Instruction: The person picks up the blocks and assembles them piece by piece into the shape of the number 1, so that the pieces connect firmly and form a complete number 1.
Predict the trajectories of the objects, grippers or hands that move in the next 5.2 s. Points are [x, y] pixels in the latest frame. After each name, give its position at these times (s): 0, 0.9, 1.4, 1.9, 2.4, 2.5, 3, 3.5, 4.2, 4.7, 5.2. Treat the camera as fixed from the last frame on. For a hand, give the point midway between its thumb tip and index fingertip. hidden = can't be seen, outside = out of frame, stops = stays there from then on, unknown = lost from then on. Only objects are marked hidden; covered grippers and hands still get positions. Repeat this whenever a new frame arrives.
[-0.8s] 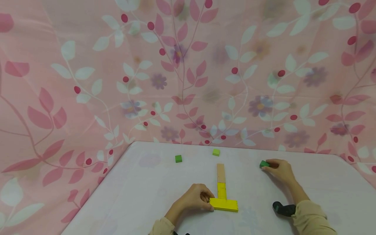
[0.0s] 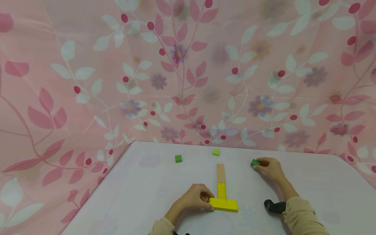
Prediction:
dark green cube: [255, 163] [242, 161] [237, 161] [232, 161] [227, 160] [226, 160] [223, 160] stops
right hand: [255, 164] [243, 162] [237, 162] [232, 161] [227, 160] [226, 160] [223, 160] stops

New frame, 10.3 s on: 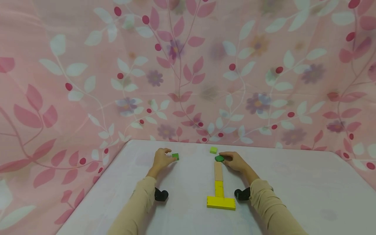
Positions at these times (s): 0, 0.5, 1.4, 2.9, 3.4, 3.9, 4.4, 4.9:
green cube: [176, 157] [175, 156] [178, 157] [188, 158] [192, 159] [197, 159] [202, 159] [204, 160]
left hand: [172, 156] [173, 157] [176, 160] [186, 161] [190, 161] [195, 162] [200, 162] [202, 162]

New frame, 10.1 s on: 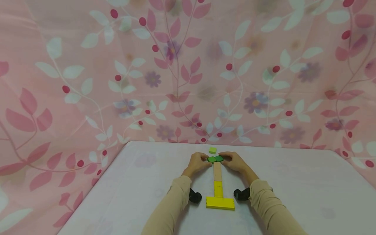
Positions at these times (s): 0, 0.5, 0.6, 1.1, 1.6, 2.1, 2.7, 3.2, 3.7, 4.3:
light lime-green cube: [213, 150] [213, 150] [213, 150] [213, 150] [213, 150] [213, 150] [211, 151] [206, 152] [202, 155] [201, 158]
left hand: [210, 162] [208, 161] [207, 160] [208, 154] [211, 152] [212, 150] [210, 152] [205, 153] [200, 156] [200, 161]

